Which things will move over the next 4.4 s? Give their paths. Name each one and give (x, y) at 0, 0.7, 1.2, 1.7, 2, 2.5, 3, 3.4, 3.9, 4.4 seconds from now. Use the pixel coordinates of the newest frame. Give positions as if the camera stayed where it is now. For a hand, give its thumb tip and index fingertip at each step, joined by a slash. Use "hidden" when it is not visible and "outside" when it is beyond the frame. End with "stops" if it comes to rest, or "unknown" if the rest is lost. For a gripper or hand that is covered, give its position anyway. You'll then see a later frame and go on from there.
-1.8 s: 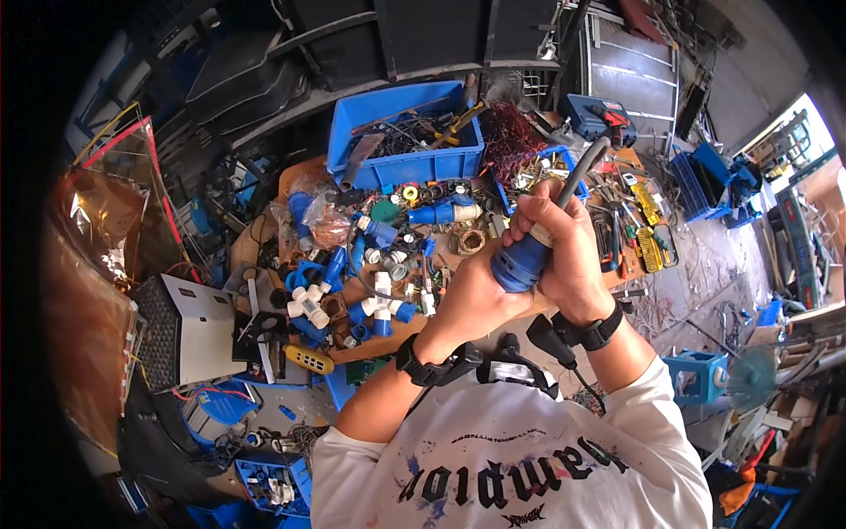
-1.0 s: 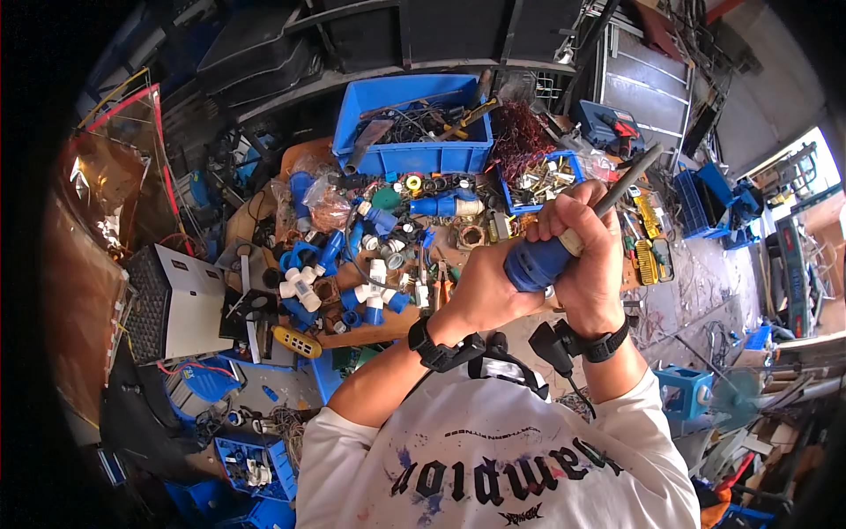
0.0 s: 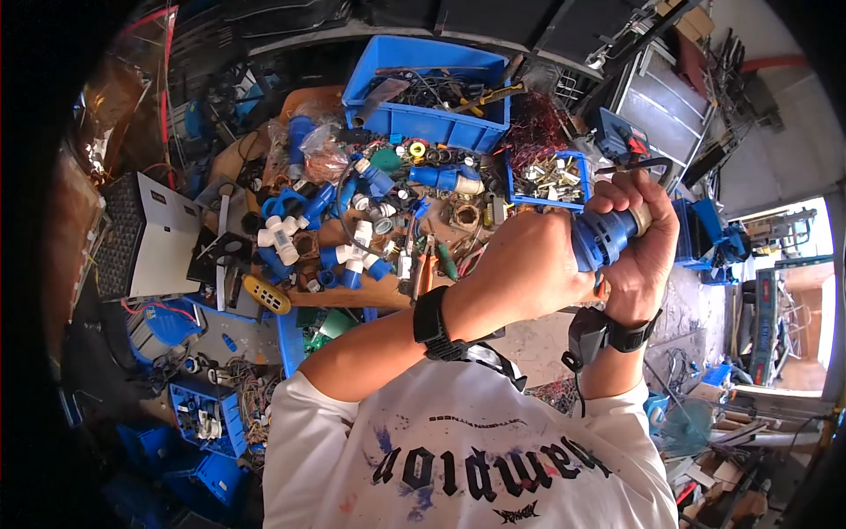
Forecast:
blue industrial plug with grey cable: (608, 235) (589, 252) (575, 257) (563, 245) (568, 236) (585, 245) (547, 246) (544, 241) (564, 249) (604, 276)
left hand: (582, 268)/(572, 244) (577, 285)/(566, 258) (569, 283)/(559, 247) (560, 272)/(553, 236) (562, 285)/(554, 272) (579, 297)/(567, 293) (540, 271)/(529, 254) (531, 262)/(524, 232) (565, 266)/(558, 220) (607, 273)/(607, 244)
right hand: (643, 176)/(645, 192) (644, 202)/(633, 205) (589, 201)/(599, 203) (567, 192)/(580, 197) (576, 172)/(575, 188) (608, 164)/(602, 185) (578, 178)/(580, 199) (581, 179)/(576, 196) (611, 203)/(598, 214) (624, 234)/(643, 244)

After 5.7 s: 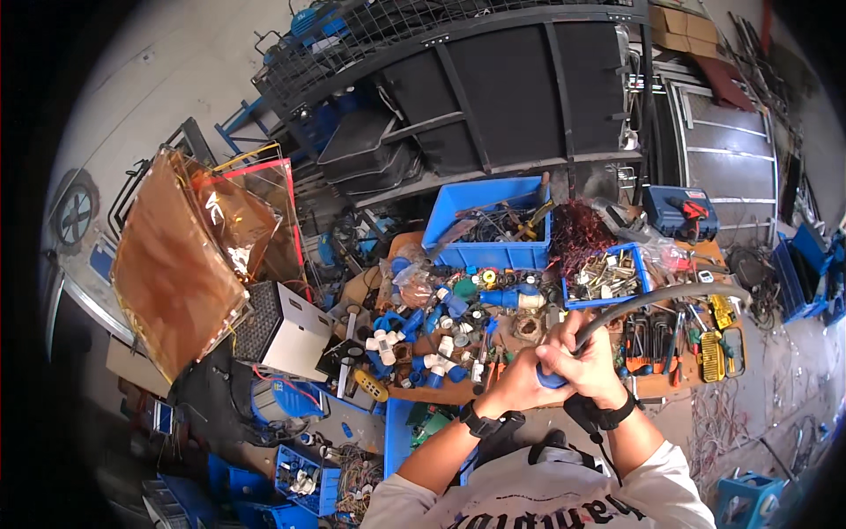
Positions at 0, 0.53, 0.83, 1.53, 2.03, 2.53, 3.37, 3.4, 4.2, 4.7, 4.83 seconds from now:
blue industrial plug with grey cable: (551, 374) (521, 359) (481, 341) (469, 355) (498, 366) (518, 385) (532, 373) (530, 372) (535, 357) (535, 369) (537, 369)
left hand: (575, 382)/(564, 360) (539, 374)/(531, 352) (499, 358)/(494, 336) (480, 376)/(488, 360) (512, 381)/(504, 365) (538, 401)/(531, 389) (544, 388)/(533, 376) (544, 387)/(534, 374) (547, 369)/(532, 350) (556, 384)/(541, 353) (556, 384)/(542, 355)
right hand: (539, 347)/(571, 345) (510, 322)/(534, 320) (467, 318)/(488, 305) (469, 350)/(475, 326) (490, 354)/(509, 341) (519, 375)/(511, 352) (521, 360)/(529, 339) (521, 360)/(528, 338) (528, 341)/(534, 315) (519, 341)/(537, 330) (522, 339)/(536, 329)

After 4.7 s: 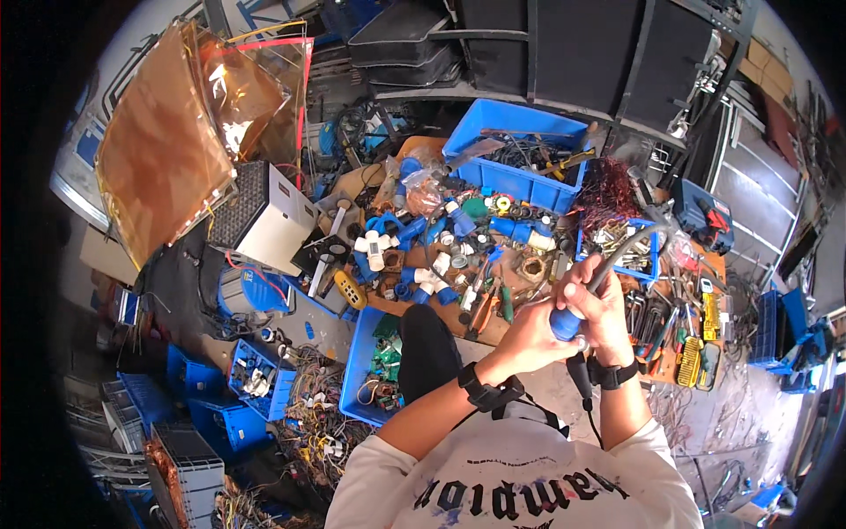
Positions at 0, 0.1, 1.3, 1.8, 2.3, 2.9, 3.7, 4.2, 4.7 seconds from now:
blue industrial plug with grey cable: (566, 321) (566, 321) (492, 292) (518, 311) (528, 330) (526, 311) stops
left hand: (579, 343)/(570, 304) (578, 343)/(569, 306) (519, 302)/(504, 289) (533, 314)/(517, 288) (544, 349)/(541, 315) (545, 327)/(531, 297) (538, 322)/(521, 300) stops
right hand: (565, 286)/(584, 280) (566, 285)/(582, 279) (684, 278)/(619, 225) (526, 307)/(546, 282) (533, 333)/(545, 301) (537, 309)/(551, 276) (544, 307)/(550, 265) (530, 309)/(545, 284) (539, 307)/(550, 273)

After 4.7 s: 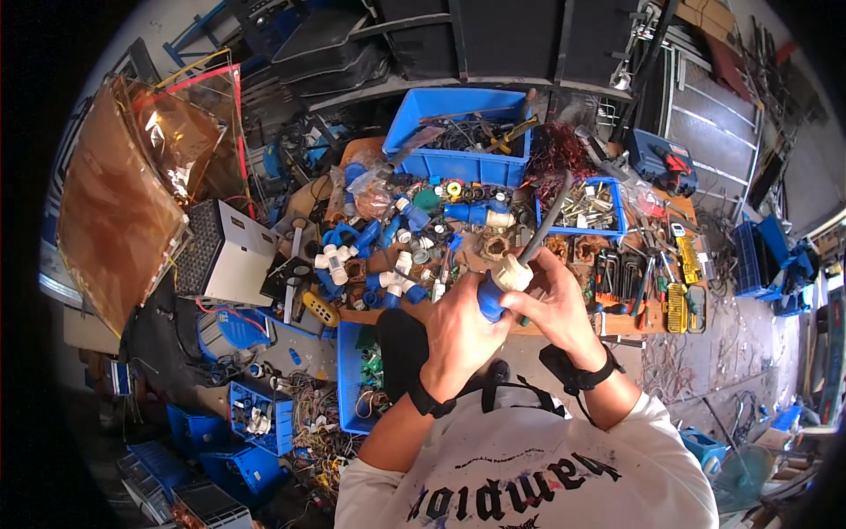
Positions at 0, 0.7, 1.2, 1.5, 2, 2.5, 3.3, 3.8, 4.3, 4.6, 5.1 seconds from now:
right hand: (502, 293)/(507, 255) (504, 291)/(516, 248) (510, 285)/(516, 246) (517, 295)/(509, 247) (501, 291)/(504, 263) (504, 293)/(511, 262) (510, 299)/(522, 254) (509, 297)/(524, 249) (560, 236)/(546, 220) (551, 244)/(546, 231) (514, 256)/(525, 254)

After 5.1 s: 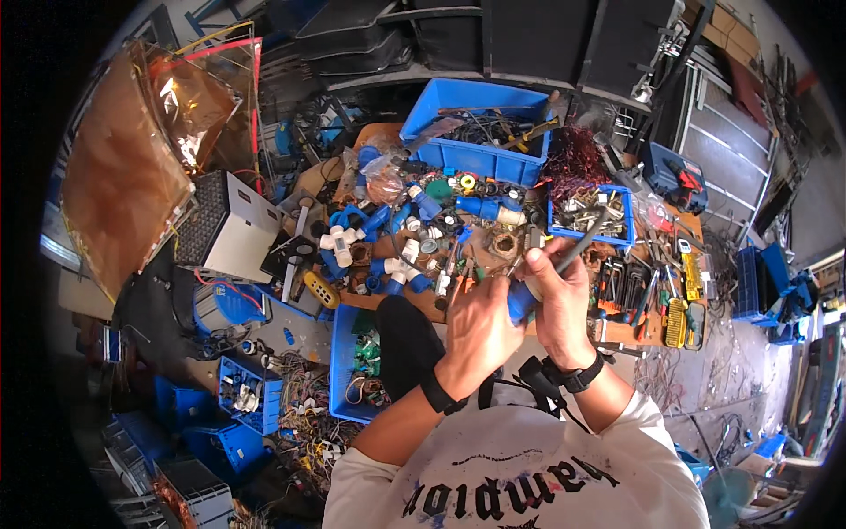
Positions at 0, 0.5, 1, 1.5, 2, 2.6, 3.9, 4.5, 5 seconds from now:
blue industrial plug with grey cable: (521, 299) (513, 292) (512, 285) (511, 271) (520, 287) (522, 289) (536, 305) (540, 297) (532, 302)
left hand: (516, 311)/(505, 287) (524, 307)/(507, 285) (530, 308)/(517, 294) (496, 270)/(497, 276) (498, 264)/(513, 244) (502, 261)/(503, 243) (517, 283)/(515, 246) (515, 271)/(517, 241) (508, 257)/(503, 252)
right hand: (535, 251)/(544, 251) (519, 261)/(531, 249) (536, 262)/(524, 233) (512, 290)/(509, 271) (522, 304)/(514, 281) (516, 316)/(525, 275) (531, 329)/(533, 286) (533, 326)/(540, 279) (525, 330)/(539, 281)

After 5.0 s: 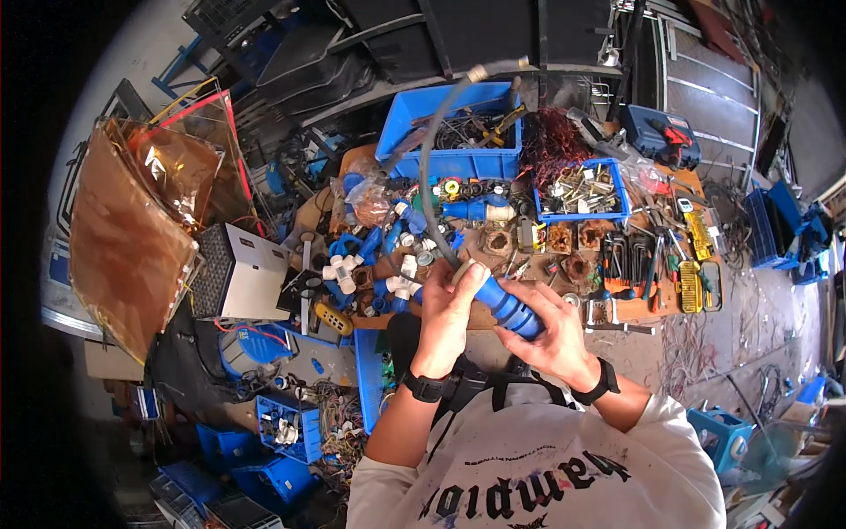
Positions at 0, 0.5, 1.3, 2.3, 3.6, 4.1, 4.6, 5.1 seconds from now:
left hand: (471, 266)/(469, 261) (472, 270)/(476, 257) (479, 276)/(484, 248) (477, 272)/(476, 254) (479, 290)/(474, 258) (478, 292)/(480, 250) (434, 263)/(458, 254) (461, 285)/(478, 240)
right hand: (504, 334)/(508, 283) (504, 329)/(506, 284) (508, 327)/(504, 286) (502, 328)/(506, 283) (510, 337)/(504, 290) (527, 327)/(510, 286) (533, 328)/(512, 293) (540, 308)/(503, 291)

